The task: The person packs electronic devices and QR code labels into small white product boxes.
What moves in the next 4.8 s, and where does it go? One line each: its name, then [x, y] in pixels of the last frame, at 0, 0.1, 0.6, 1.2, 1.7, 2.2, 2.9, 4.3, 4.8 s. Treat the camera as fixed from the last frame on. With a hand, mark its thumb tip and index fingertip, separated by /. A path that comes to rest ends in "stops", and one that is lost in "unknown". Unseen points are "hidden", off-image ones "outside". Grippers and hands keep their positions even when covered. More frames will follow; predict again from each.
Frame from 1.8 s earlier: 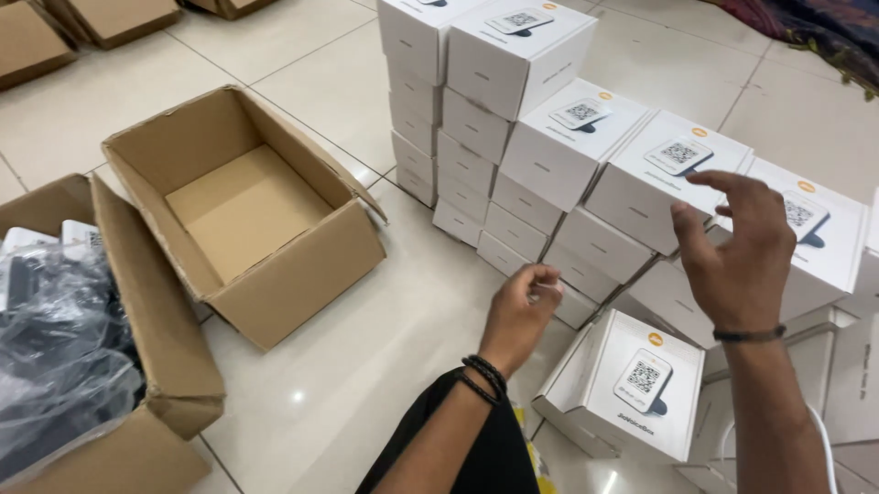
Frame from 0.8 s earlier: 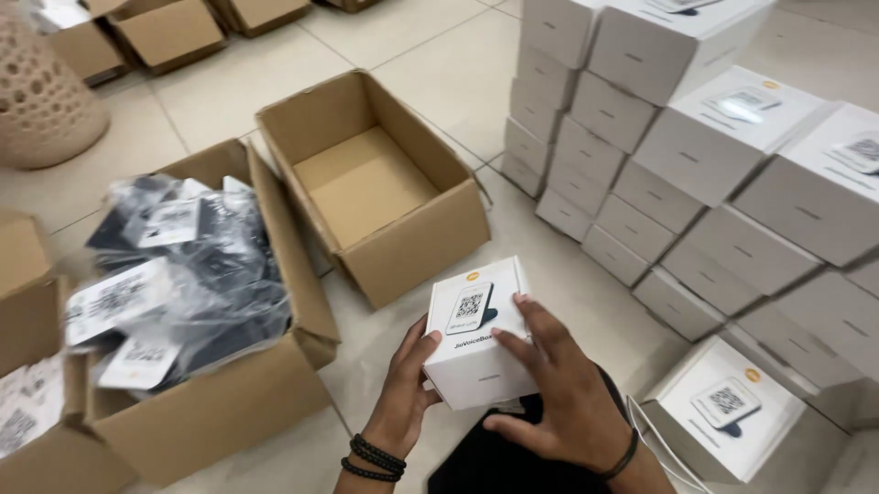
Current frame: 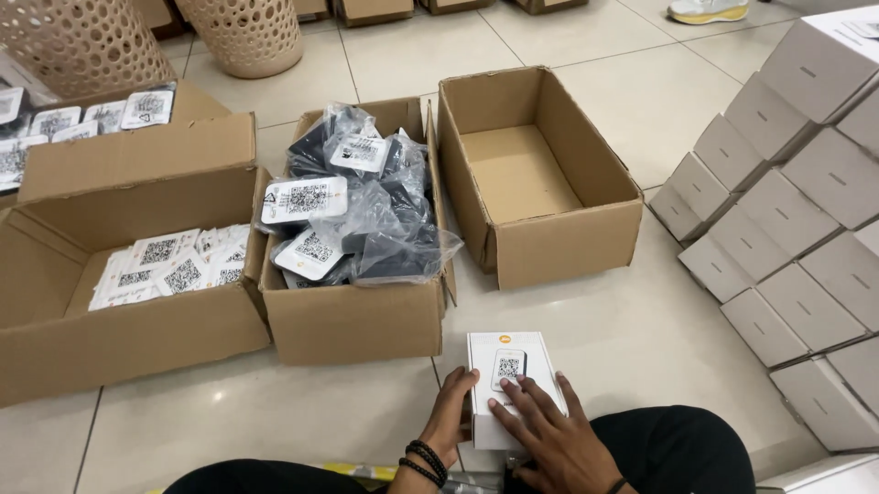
white product box: [511, 384] [507, 386] [496, 396] [501, 388] [497, 380] [506, 363] [507, 371] [512, 334] [512, 334]
QR code label card: hidden hidden hidden [504, 400] [426, 364] [214, 264] [232, 263] stops
plastic-wrapped QR speaker device: hidden hidden hidden hidden [470, 400] [470, 400] [493, 400] [499, 200] [379, 87]
left hand: [473, 372]/[470, 366] [469, 369]/[467, 364] [458, 367]/[464, 357] [483, 393]/[461, 380] [411, 386]/[412, 380] [271, 379]/[218, 379] [476, 390]/[470, 359] [448, 378]/[428, 343] unknown
right hand: [517, 475]/[495, 402] [513, 475]/[484, 409] [528, 489]/[499, 428] [543, 302]/[570, 248] [469, 385]/[489, 340] [229, 278]/[247, 249] [520, 367]/[520, 353] [527, 189]/[536, 172] [401, 97]/[392, 75]

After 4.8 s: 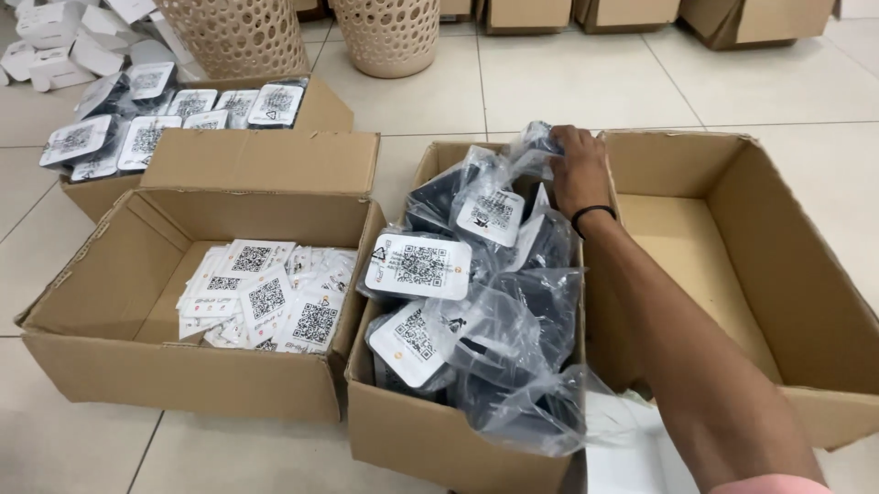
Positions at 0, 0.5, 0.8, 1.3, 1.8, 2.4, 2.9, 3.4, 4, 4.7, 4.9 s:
white product box: [629, 460] [629, 460] [629, 460] outside outside outside outside outside hidden hidden hidden
plastic-wrapped QR speaker device: [536, 148] [538, 166] stops
right hand: [556, 162]/[554, 135] [635, 240]/[634, 213] [748, 467]/[745, 441] outside outside outside outside outside outside outside outside

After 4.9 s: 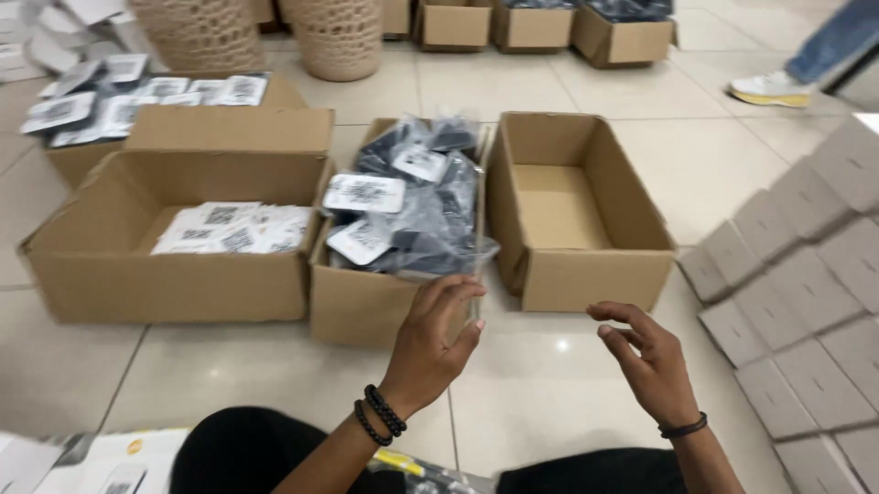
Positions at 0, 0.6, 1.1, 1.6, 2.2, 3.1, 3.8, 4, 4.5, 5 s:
white product box: hidden outside outside [669, 357] [537, 400] [530, 392] [531, 387] [531, 380] [550, 372] [550, 372]
QR code label card: hidden hidden hidden hidden hidden [521, 409] [531, 404] [559, 389] [354, 264] [307, 227]
left hand: [480, 324]/[480, 293] outside/[843, 478] outside/[850, 493] [628, 334]/[621, 321] [499, 376]/[504, 363] [517, 415]/[486, 389] [504, 412]/[487, 385] [507, 398]/[489, 369] [352, 306]/[321, 282] [395, 328]/[383, 308]
right hand: [604, 330]/[595, 312] outside outside [685, 396]/[729, 361] [551, 483]/[527, 402] [568, 332]/[616, 298] [528, 409]/[587, 379] [570, 396]/[583, 393] [377, 263]/[376, 251] [409, 307]/[398, 295]

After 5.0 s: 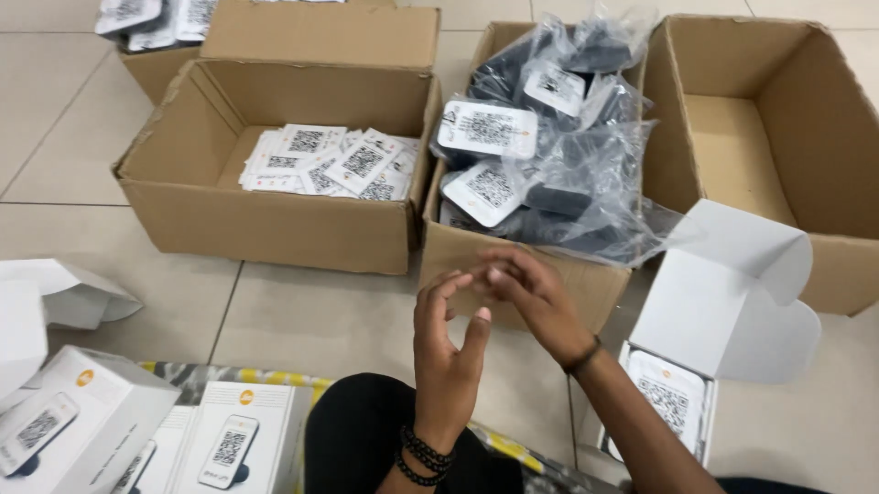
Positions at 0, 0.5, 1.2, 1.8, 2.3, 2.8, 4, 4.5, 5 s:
white product box: [673, 377] [659, 383] [653, 404] [676, 386] [676, 386] [676, 386] [666, 424] stops
plastic-wrapped QR speaker device: [662, 401] [664, 406] [654, 437] [711, 380] [590, 65] [543, 83] stops
left hand: [484, 310]/[466, 278] [643, 369]/[647, 350] [645, 390]/[631, 366] [719, 303]/[699, 276] [531, 217]/[525, 198] [558, 245]/[557, 245] [614, 345]/[596, 342] [612, 347]/[588, 343] [625, 356]/[619, 343]
right hand: [496, 275]/[480, 255] [706, 389]/[703, 367] [660, 398]/[677, 380] [713, 397]/[699, 347] [616, 53]/[609, 66] [609, 98]/[594, 109] [698, 450]/[698, 393] [717, 397]/[689, 399] [725, 401]/[702, 401]

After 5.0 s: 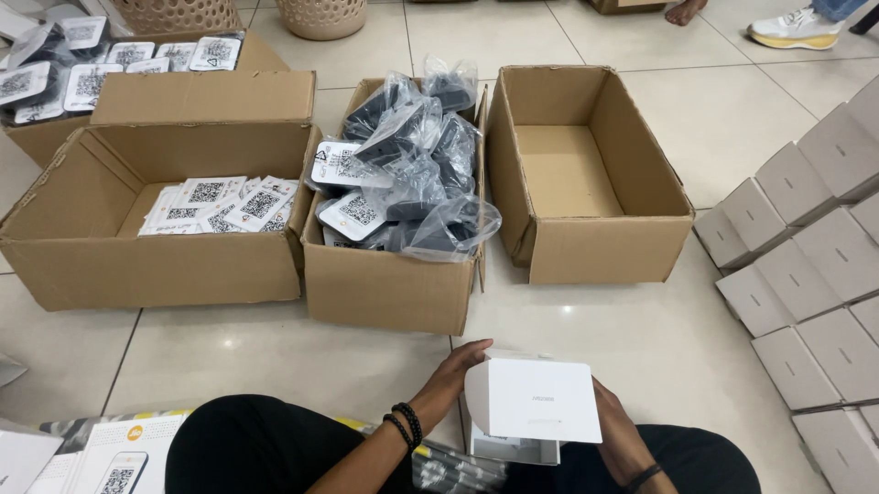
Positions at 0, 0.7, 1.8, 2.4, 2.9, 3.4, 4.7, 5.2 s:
white product box: [529, 405] [527, 404] [370, 398] outside hidden hidden hidden hidden
white product box: hidden hidden hidden hidden hidden outside [820, 232] [514, 354]
left hand: [483, 352]/[490, 344] [498, 373]/[493, 342] [326, 370]/[320, 318] outside [158, 421]/[159, 386] [650, 335]/[653, 318] [683, 241]/[684, 239] [460, 369]/[464, 374]
right hand: [585, 380]/[579, 387] [587, 381]/[579, 390] [448, 390]/[430, 316] outside [383, 332]/[368, 308] outside [856, 301]/outside [544, 325]/[542, 313]

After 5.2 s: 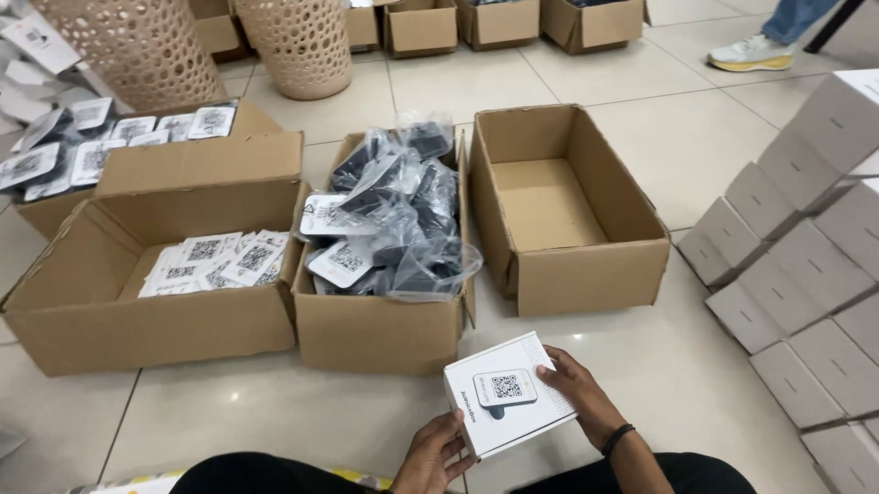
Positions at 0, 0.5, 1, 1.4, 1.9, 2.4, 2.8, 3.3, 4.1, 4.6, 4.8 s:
white product box: [508, 394] [490, 428] [487, 412] [478, 422] [505, 416] [480, 388] [480, 388] [480, 388] [513, 405] stops
QR code label card: hidden hidden [477, 440] [472, 455] [506, 447] [473, 390] [303, 261] [259, 248] stops
plastic-wrapped QR speaker device: hidden hidden hidden hidden hidden [469, 420] [469, 420] [469, 420] [510, 432] stops
left hand: [457, 411]/[463, 414] [479, 438]/[474, 424] [511, 374]/[507, 342] [501, 383]/[493, 378] [498, 452]/[463, 382] [440, 374]/[434, 361] [260, 332]/[243, 328] [330, 328]/[336, 319] [496, 413]/[477, 368] [498, 414]/[479, 380] [502, 407]/[476, 395]
right hand: [538, 363]/[537, 349] [525, 367]/[511, 368] [579, 357]/[568, 353] [504, 423]/[534, 360] [529, 401]/[540, 347] [483, 386]/[492, 341] [303, 272]/[300, 251] [392, 319]/[382, 305] [522, 397]/[530, 386] [516, 412]/[530, 392] [514, 413]/[530, 393]

